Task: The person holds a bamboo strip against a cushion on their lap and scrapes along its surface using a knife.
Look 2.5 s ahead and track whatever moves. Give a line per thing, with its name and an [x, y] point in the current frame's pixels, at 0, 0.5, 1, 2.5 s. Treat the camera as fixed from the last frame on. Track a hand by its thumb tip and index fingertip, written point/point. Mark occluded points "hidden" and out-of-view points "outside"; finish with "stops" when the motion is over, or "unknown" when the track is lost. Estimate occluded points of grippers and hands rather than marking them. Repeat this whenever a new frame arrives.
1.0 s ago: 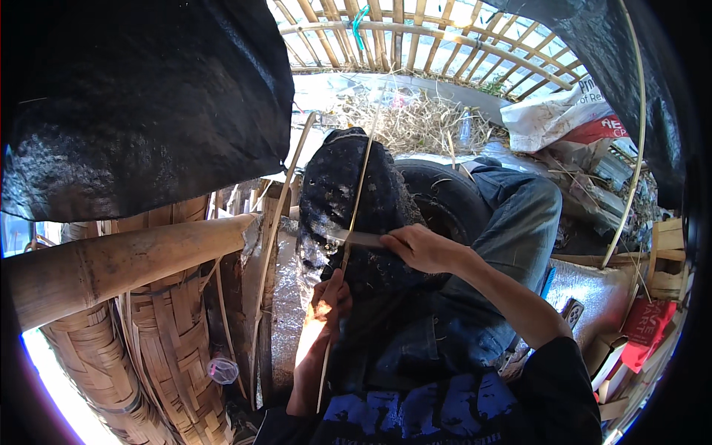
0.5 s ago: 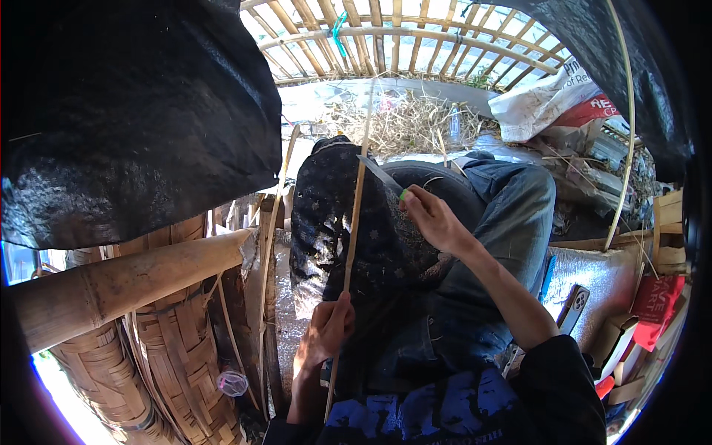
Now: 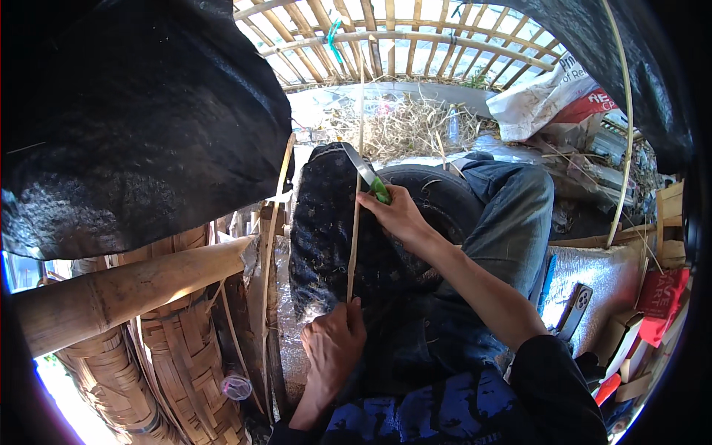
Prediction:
thin bamboo strip: [356, 222] [356, 223] [362, 231] [345, 248]
green-handled knife: [370, 178] [369, 186] [388, 272] [367, 264]
left hand: [355, 301]/[347, 325] [342, 290]/[349, 315] [354, 291]/[362, 316] [340, 291]/[350, 316]
right hand: [356, 195]/[367, 209] [367, 199]/[374, 221] [403, 278]/[417, 271] [376, 273]/[395, 266]

